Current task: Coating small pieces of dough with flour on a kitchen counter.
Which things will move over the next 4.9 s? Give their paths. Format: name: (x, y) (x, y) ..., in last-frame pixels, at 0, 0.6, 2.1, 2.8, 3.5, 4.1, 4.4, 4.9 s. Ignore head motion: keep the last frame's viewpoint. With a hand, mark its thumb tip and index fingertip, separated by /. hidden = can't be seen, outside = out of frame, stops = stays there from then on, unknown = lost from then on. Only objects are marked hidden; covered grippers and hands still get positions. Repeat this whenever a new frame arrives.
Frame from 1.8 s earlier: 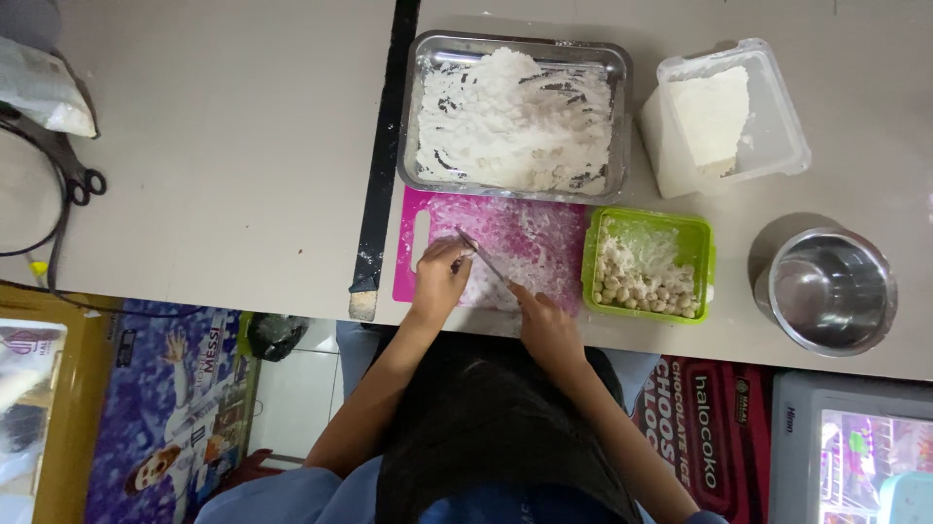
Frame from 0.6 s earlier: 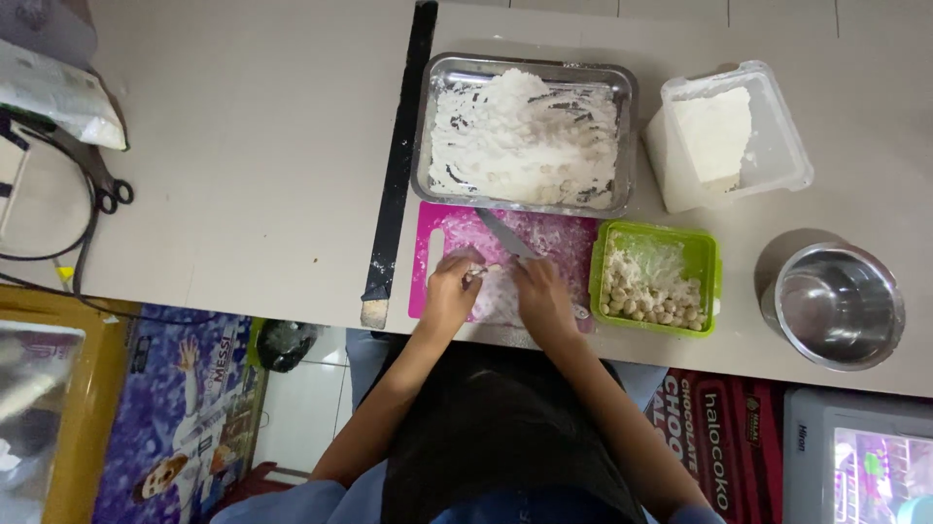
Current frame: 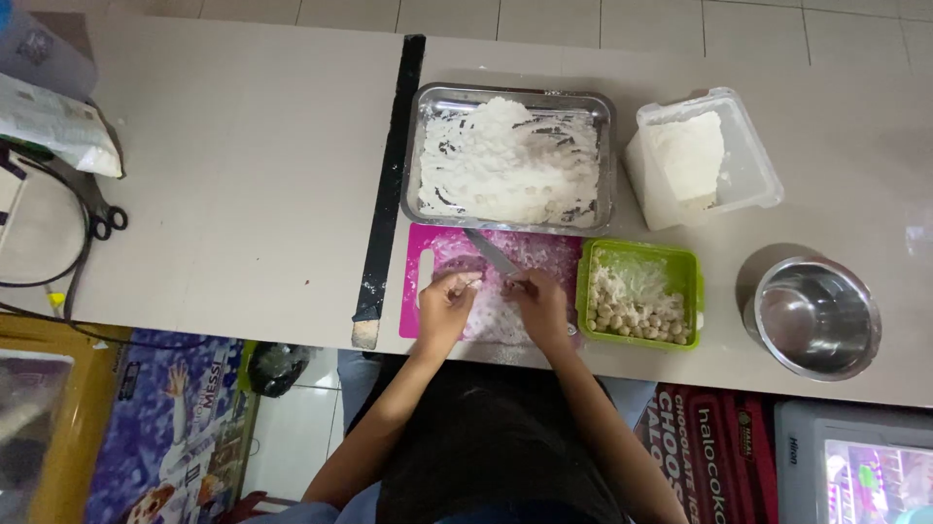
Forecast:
small dough piece: (475, 284) (496, 289) hidden hidden hidden hidden hidden hidden
left hand: (473, 289)/(476, 278) (495, 293)/(501, 283) (573, 259)/(584, 252) (605, 323)/(620, 302) (617, 332)/(615, 320) (633, 336)/(624, 318) (641, 338)/(628, 311) (628, 336)/(628, 324)
right hand: (512, 292)/(510, 283) (539, 283)/(536, 280) (661, 279)/(659, 267) (677, 316)/(675, 302) (659, 318)/(662, 300) (662, 324)/(657, 311) (656, 328)/(652, 306) (664, 332)/(660, 317)

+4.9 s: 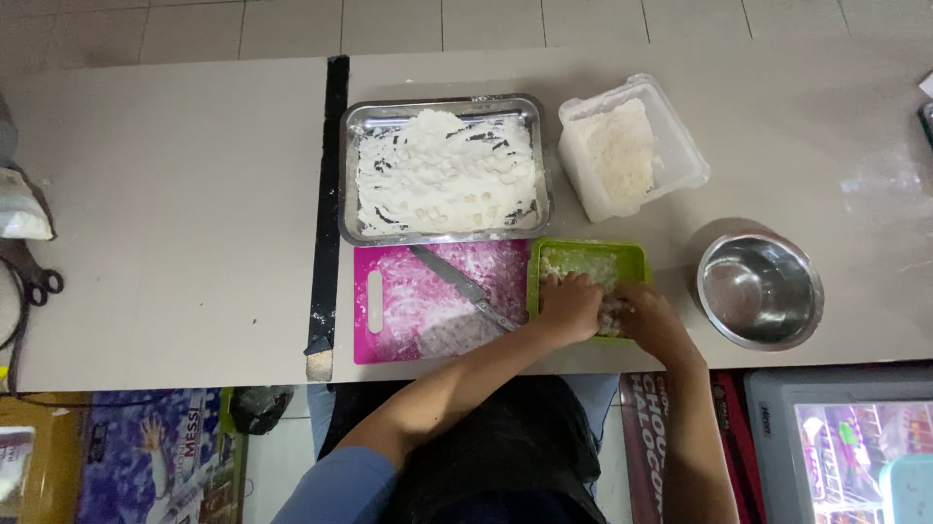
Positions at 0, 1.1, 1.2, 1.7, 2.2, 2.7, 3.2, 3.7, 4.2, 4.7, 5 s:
small dough piece: hidden hidden hidden hidden hidden hidden hidden hidden (410, 273) (422, 285) (422, 294)
left hand: (588, 321)/(587, 308) (607, 295)/(612, 281) (605, 290)/(612, 277) (493, 292)/(500, 282) (432, 305)/(438, 288) (428, 298)/(432, 282) (436, 295)/(430, 277) (408, 293)/(419, 274) (403, 294)/(408, 271) (421, 295)/(413, 267) (427, 302)/(417, 272)
right hand: (621, 312)/(615, 298) (631, 289)/(631, 279) (626, 284)/(626, 274) (504, 296)/(499, 285) (469, 291)/(468, 285) (479, 277)/(470, 266) (437, 305)/(433, 292) (475, 275)/(470, 268) (499, 305)/(487, 286) (489, 321)/(474, 300) (485, 317)/(481, 295)

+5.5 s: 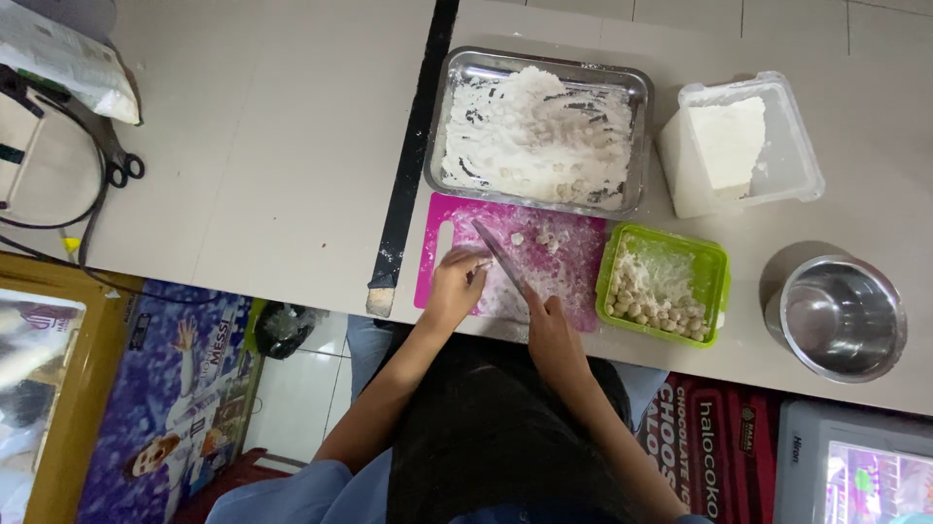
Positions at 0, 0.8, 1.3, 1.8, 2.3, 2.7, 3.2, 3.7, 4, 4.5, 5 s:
kitchen knife: (513, 272) (506, 281) (516, 283) (517, 251) (523, 262) (523, 262) (523, 262) (521, 268) (522, 260) (517, 263) (509, 278)
small dough piece: (488, 263) (492, 260) (491, 254) (490, 250) (472, 251) (489, 249) (495, 164) hidden hidden hidden hidden
small dough piece: (518, 237) (518, 237) (518, 237) (518, 237) (518, 237) (518, 237) (518, 237) (508, 247) (502, 253) (486, 269) (484, 262)
left hand: (483, 269)/(488, 256) (484, 271)/(484, 266) (482, 263)/(479, 256) (486, 261)/(480, 248) (464, 261)/(471, 242) (487, 252)/(490, 244) (489, 190)/(501, 160) (512, 247)/(518, 226) (499, 259)/(502, 245) (487, 274)/(490, 263) (484, 274)/(483, 266)
right hand: (541, 322)/(529, 287) (535, 327)/(518, 290) (552, 329)/(535, 294) (547, 289)/(530, 262) (497, 259)/(496, 254) (511, 254)/(502, 241) (579, 205)/(578, 186) (542, 295)/(545, 272) (547, 287)/(541, 265) (539, 293)/(535, 271) (540, 312)/(525, 287)

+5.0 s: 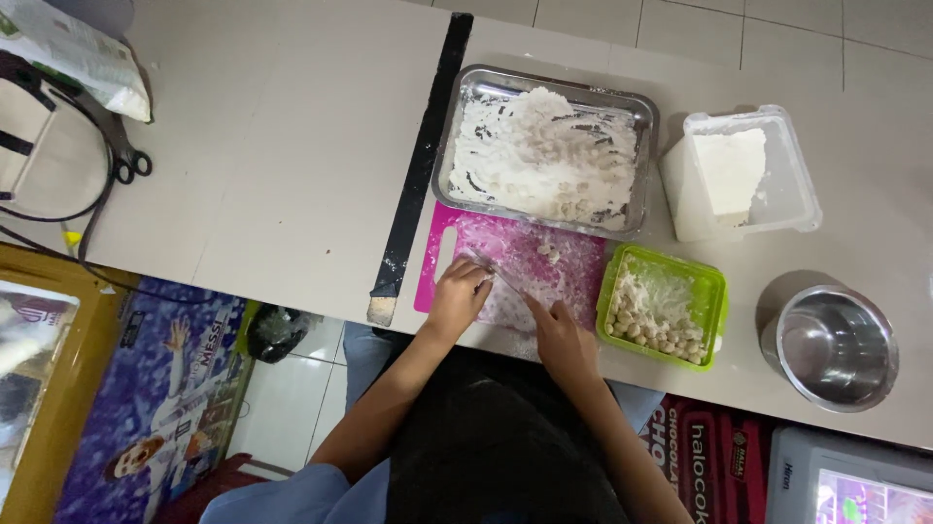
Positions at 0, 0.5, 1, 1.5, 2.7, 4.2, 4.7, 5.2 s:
kitchen knife: (513, 288) (505, 283) (532, 284) (540, 260) (535, 265) (543, 276) (547, 275) (527, 287)
small dough piece: (545, 249) (545, 249) (545, 249) (545, 249) hidden (538, 249) (519, 256) (495, 273)
left hand: (489, 283)/(488, 275) (491, 284)/(487, 280) (495, 280)/(485, 268) (483, 276)/(494, 260) (498, 261)/(503, 249) (529, 249)/(544, 241) (516, 260)/(527, 252) (494, 280)/(498, 270)
right hand: (541, 323)/(528, 298) (522, 303)/(504, 283) (553, 318)/(542, 292) (552, 293)/(541, 266) (550, 269)/(544, 260) (557, 298)/(556, 287) (555, 310)/(549, 286) (545, 326)/(539, 297)

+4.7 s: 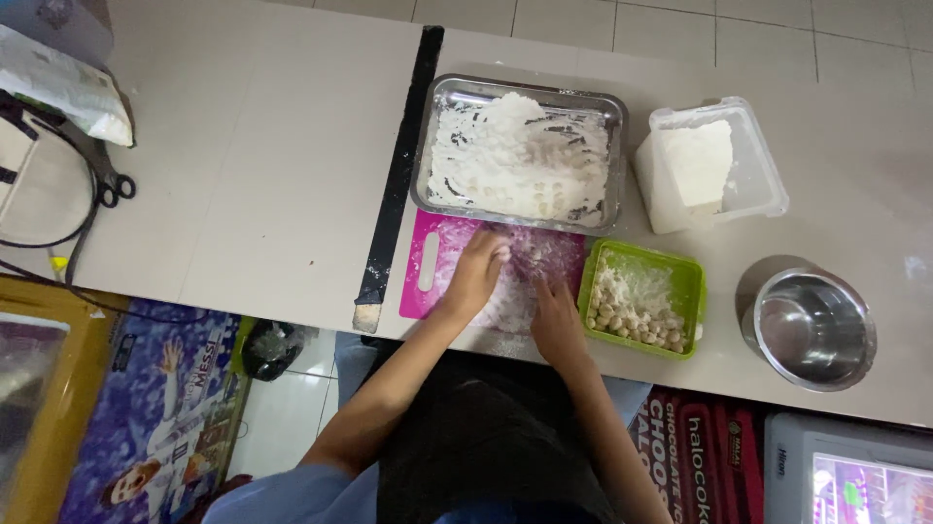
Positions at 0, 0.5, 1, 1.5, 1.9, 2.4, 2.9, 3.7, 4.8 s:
kitchen knife: (534, 272) (515, 284) (504, 294) (501, 291) (521, 294) (505, 267) (511, 275) stops
small dough piece: (503, 253) (481, 272) (480, 275) (481, 276) (478, 274) (487, 280) (478, 273) (493, 276) hidden
left hand: (501, 259)/(512, 250) (482, 279)/(485, 269) (480, 284)/(480, 279) (482, 285)/(481, 280) (481, 283)/(472, 270) (485, 288)/(486, 269) (475, 285)/(483, 266) (495, 277)/(498, 269) (535, 265)/(542, 247)
right hand: (544, 306)/(536, 282) (534, 322)/(527, 293) (530, 335)/(516, 302) (535, 338)/(516, 303) (559, 347)/(539, 313) (509, 290)/(505, 274) (511, 287)/(511, 283) (545, 267)/(541, 263) (542, 306)/(542, 301)

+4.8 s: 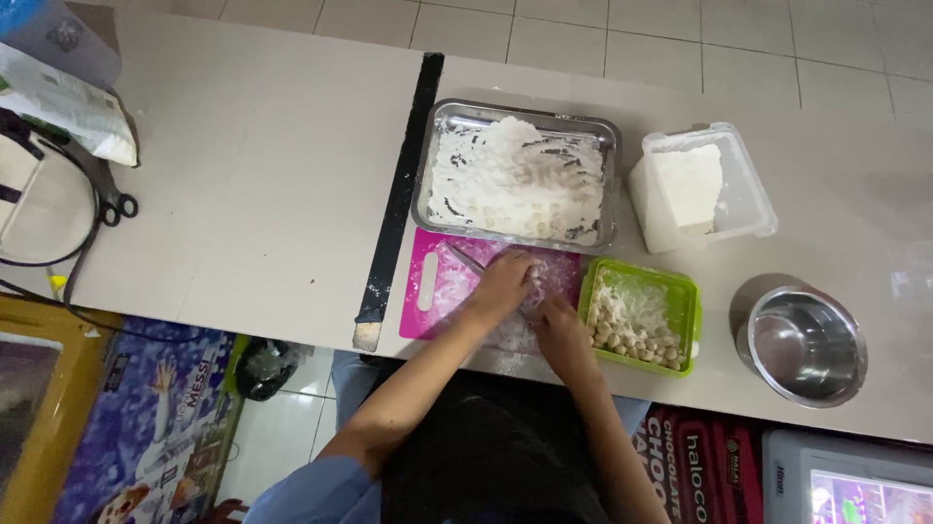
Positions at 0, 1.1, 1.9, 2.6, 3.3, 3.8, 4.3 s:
kitchen knife: (509, 293) (507, 296) (500, 307) (509, 314) (523, 284) stops
small dough piece: (534, 272) (473, 293) (469, 293) (466, 295) (471, 299) (461, 291) (470, 290)
left hand: (531, 281)/(537, 263) (473, 294)/(477, 286) (471, 299)/(472, 294) (471, 296)/(468, 280) (475, 302)/(479, 290) (455, 291)/(465, 277) (472, 296)/(476, 281)
right hand: (539, 321)/(539, 317) (528, 328)/(531, 317) (534, 346)/(514, 312) (547, 350)/(527, 320) (526, 297)/(512, 270) (490, 304)/(482, 295) (507, 293)/(503, 280)

